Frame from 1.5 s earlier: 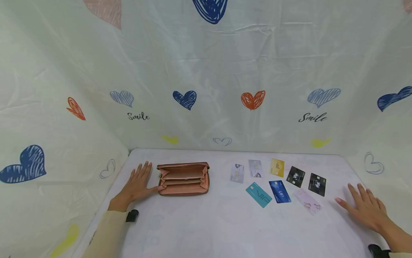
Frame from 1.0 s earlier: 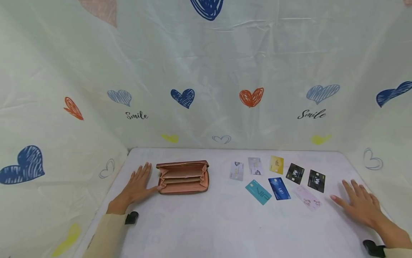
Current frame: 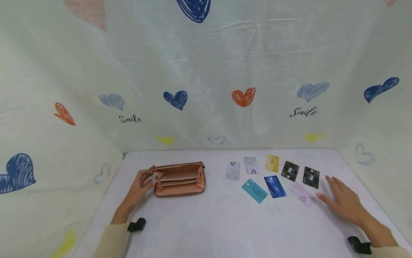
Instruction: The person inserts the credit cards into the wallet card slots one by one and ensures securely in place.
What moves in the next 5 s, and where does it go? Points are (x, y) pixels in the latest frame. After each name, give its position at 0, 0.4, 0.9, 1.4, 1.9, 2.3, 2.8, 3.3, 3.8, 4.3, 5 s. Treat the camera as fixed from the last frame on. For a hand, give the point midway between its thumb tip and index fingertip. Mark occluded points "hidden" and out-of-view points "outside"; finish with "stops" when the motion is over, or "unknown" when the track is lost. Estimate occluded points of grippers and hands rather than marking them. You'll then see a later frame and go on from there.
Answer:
black VIP card: (311, 178) (311, 178) (311, 178) (312, 175) (311, 175) (311, 175) (310, 176) (310, 178) (314, 175) (292, 171) (259, 171)
right hand: (323, 185) (324, 186) (319, 183) (317, 178) (316, 179) (317, 179) (317, 180) (319, 180) (321, 176) (299, 171) (265, 171)

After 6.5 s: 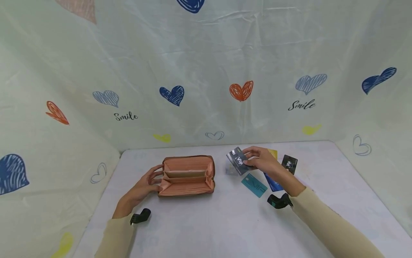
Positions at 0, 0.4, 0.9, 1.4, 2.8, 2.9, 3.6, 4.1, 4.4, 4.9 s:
black VIP card: (239, 161) (234, 156) (218, 149) (202, 148) (183, 156) (183, 157) (181, 161) (180, 163) stops
right hand: (242, 158) (236, 152) (219, 146) (203, 146) (183, 154) (182, 155) (179, 160) (178, 162) stops

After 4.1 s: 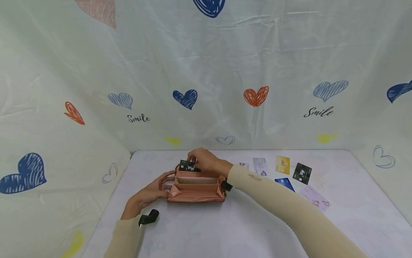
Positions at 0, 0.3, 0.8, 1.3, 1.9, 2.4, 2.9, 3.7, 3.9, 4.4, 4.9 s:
right hand: (188, 166) (188, 166) (189, 168) (189, 170) (189, 174) (210, 166) (259, 174) (296, 185) (300, 186) (311, 189) (317, 193)

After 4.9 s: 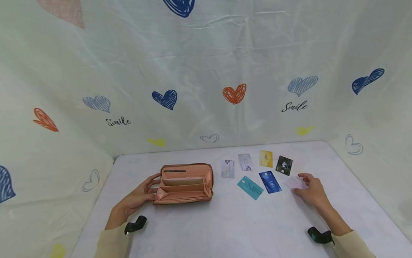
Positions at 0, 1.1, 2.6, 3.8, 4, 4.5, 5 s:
pale pink card: (297, 186) (297, 187) (242, 167) (207, 157) (205, 158) (201, 161) (198, 165)
right hand: (298, 183) (301, 188) (244, 162) (207, 153) (204, 155) (200, 157) (195, 162)

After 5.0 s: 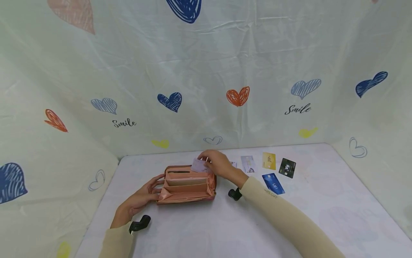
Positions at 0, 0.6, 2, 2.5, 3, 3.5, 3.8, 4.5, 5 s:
dark blue card: (273, 183) (273, 183) (273, 183) (273, 183) (274, 184) (273, 183) (272, 182) (270, 172) (246, 163)
right hand: (198, 163) (196, 170) (248, 165) (271, 176) (276, 183) (273, 184) (273, 184) (273, 172) (249, 162)

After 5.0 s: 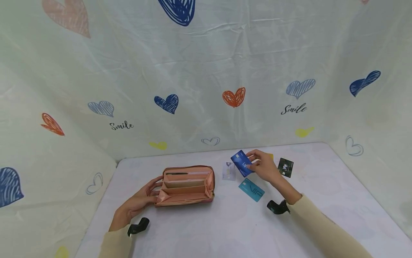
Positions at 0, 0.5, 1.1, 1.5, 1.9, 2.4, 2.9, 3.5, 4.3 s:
dark blue card: (243, 163) (215, 159) (190, 162) (182, 164) (179, 167) (178, 170) (178, 171) stops
right hand: (246, 162) (218, 158) (191, 160) (183, 162) (179, 165) (177, 168) (176, 169) stops

